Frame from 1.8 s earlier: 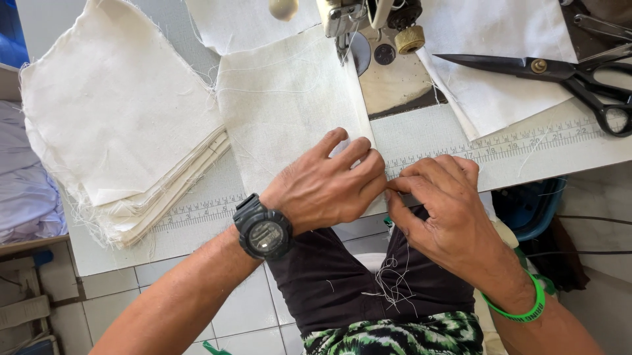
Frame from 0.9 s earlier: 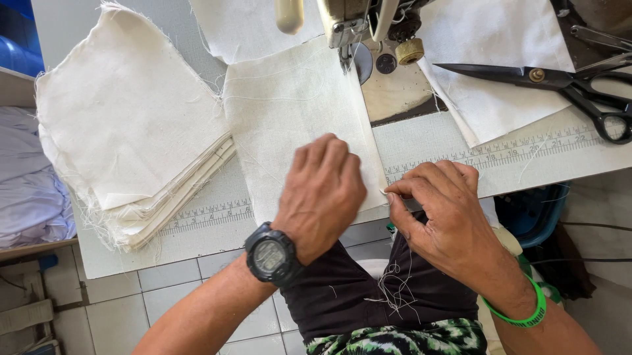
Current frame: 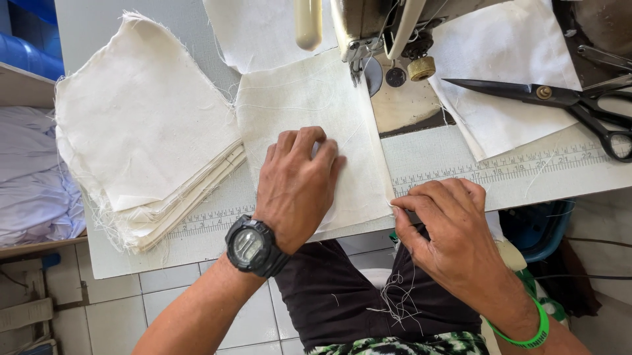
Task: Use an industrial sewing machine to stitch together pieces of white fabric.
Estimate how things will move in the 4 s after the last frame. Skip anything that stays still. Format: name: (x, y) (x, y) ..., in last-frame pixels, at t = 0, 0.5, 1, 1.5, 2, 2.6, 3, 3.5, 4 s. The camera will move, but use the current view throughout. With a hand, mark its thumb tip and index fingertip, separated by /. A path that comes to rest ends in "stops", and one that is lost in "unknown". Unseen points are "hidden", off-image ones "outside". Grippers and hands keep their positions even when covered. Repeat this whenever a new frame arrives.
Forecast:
white fabric piece: (313, 146) (314, 147) (313, 149) (315, 154) (312, 135) (304, 100) (306, 93) stops
left hand: (336, 159)/(328, 148) (380, 180)/(379, 153) (369, 181)/(376, 157) (374, 186)/(378, 161) (368, 169)/(374, 145) (361, 135)/(367, 116) (356, 155)/(373, 145) (366, 183)/(380, 158) (368, 187)/(383, 156)
right hand: (395, 212)/(396, 206) (392, 217)/(393, 208) (383, 201)/(383, 188) (388, 208)/(385, 195) (383, 188)/(382, 178) (379, 158)/(376, 145) (411, 163)/(398, 150) (408, 168)/(390, 155) (407, 172)/(390, 152)

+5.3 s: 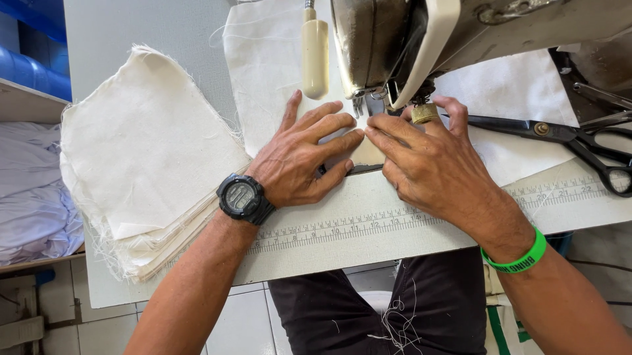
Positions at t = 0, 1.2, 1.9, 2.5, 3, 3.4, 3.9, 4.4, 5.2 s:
white fabric piece: (289, 74) (291, 59) stops
white fabric piece: (151, 143) (151, 143) (151, 143) (151, 143) (151, 143) (140, 151) (137, 147) (71, 208) (293, 233)
left hand: (350, 163)/(363, 137) (208, 174)/(167, 154) (214, 193)/(185, 180) (207, 196)/(196, 186) (203, 196)/(195, 187) (210, 201)/(201, 195) (187, 187)/(189, 184) (132, 219)/(132, 205) (320, 193)/(308, 161)
right hand: (393, 154)/(370, 129) (369, 156)/(371, 155) (347, 158)/(354, 160) (342, 160)/(349, 160) (343, 165)/(351, 165) (345, 165)/(352, 166) (343, 165)/(352, 168) (345, 174)/(351, 168) (358, 223)/(355, 200)

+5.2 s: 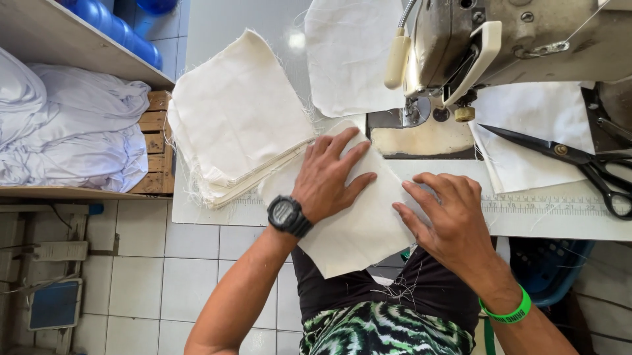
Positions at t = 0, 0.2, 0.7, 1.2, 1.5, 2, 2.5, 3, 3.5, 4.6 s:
white fabric piece: (344, 200) (353, 202) (362, 203) (360, 209) (358, 210) (366, 205) (367, 206) stops
left hand: (371, 172)/(367, 141) (366, 139)/(366, 112) (343, 93)/(348, 63) (361, 148)/(369, 146) (354, 148)/(360, 149) (354, 146)/(370, 143) (354, 156)/(370, 151) (365, 154)/(374, 148) (367, 156)/(374, 143) (359, 153)/(370, 147)
right hand: (402, 204)/(405, 182) (412, 204)/(419, 183) (414, 207)/(426, 188) (398, 198)/(409, 160) (404, 200)/(402, 179) (419, 200)/(419, 184) (408, 197)/(418, 192) (412, 196)/(416, 183) (411, 200)/(418, 186) (419, 194)/(420, 192)

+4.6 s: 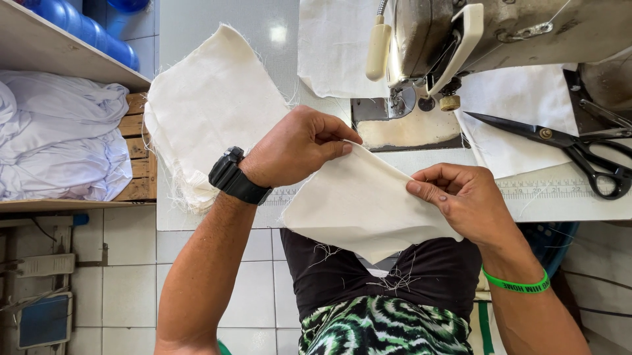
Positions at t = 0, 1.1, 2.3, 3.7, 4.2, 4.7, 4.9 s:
white fabric piece: (363, 203) (365, 198) (361, 199) (348, 197) (347, 185) stops
left hand: (350, 148)/(360, 141) (341, 139)/(359, 135) (355, 147)/(356, 135) (362, 119)/(365, 115) (403, 116)/(406, 114) (404, 117)/(404, 109) (404, 117)/(401, 114)
right hand: (412, 186)/(413, 184) (421, 188)/(422, 175) (411, 199)/(417, 192) (392, 192)/(395, 183) (393, 191)/(398, 183) (394, 192)/(399, 181) (396, 193)/(397, 177)

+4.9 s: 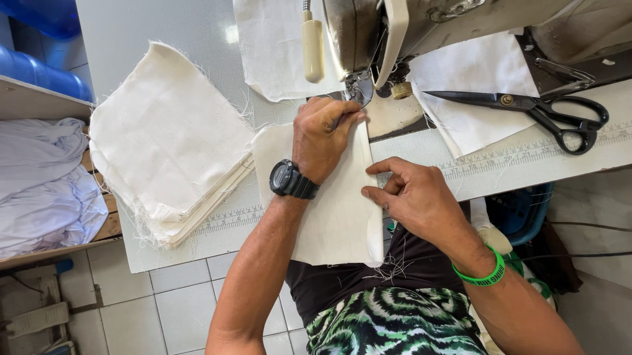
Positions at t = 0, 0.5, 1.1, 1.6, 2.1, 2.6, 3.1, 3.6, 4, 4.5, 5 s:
left hand: (364, 112)/(360, 109) (365, 114)/(362, 111) (367, 115)/(351, 104) (363, 125)/(363, 114) (369, 157)/(365, 133) (370, 157)/(359, 129) (367, 149)/(355, 119) (364, 147)/(354, 116) (365, 147)/(350, 119) (366, 148)/(353, 121) (369, 146)/(358, 118)
right hand: (370, 191)/(369, 174) (371, 192)/(369, 174) (372, 192)/(369, 174) (367, 193)/(367, 179) (375, 149)/(368, 124) (395, 137)/(362, 110) (395, 131)/(357, 107) (390, 130)/(357, 106) (392, 132)/(358, 107) (559, 99)/(581, 79) (581, 132)/(588, 98)

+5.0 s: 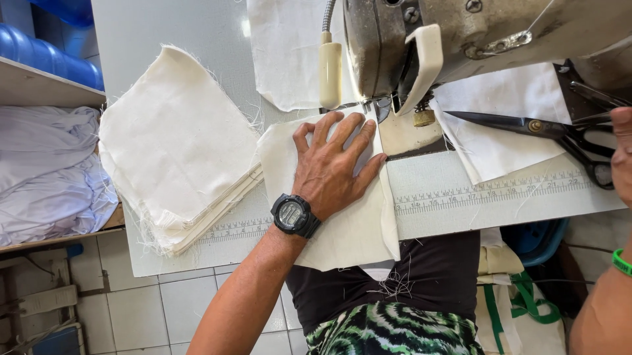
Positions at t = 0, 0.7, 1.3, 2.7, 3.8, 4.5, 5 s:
white fabric piece: (331, 189) (330, 182) (326, 176) stops
left hand: (381, 155)/(371, 125) (382, 146)/(371, 116) (377, 159)/(383, 144) (379, 188)/(383, 183) (372, 195)/(387, 181) (371, 200)/(388, 184) (368, 205)/(386, 188)
right hand: (606, 148)/(616, 113) (455, 218)/(478, 187) (379, 213)/(396, 206) (397, 214)/(394, 208) (394, 218)/(388, 207) stops

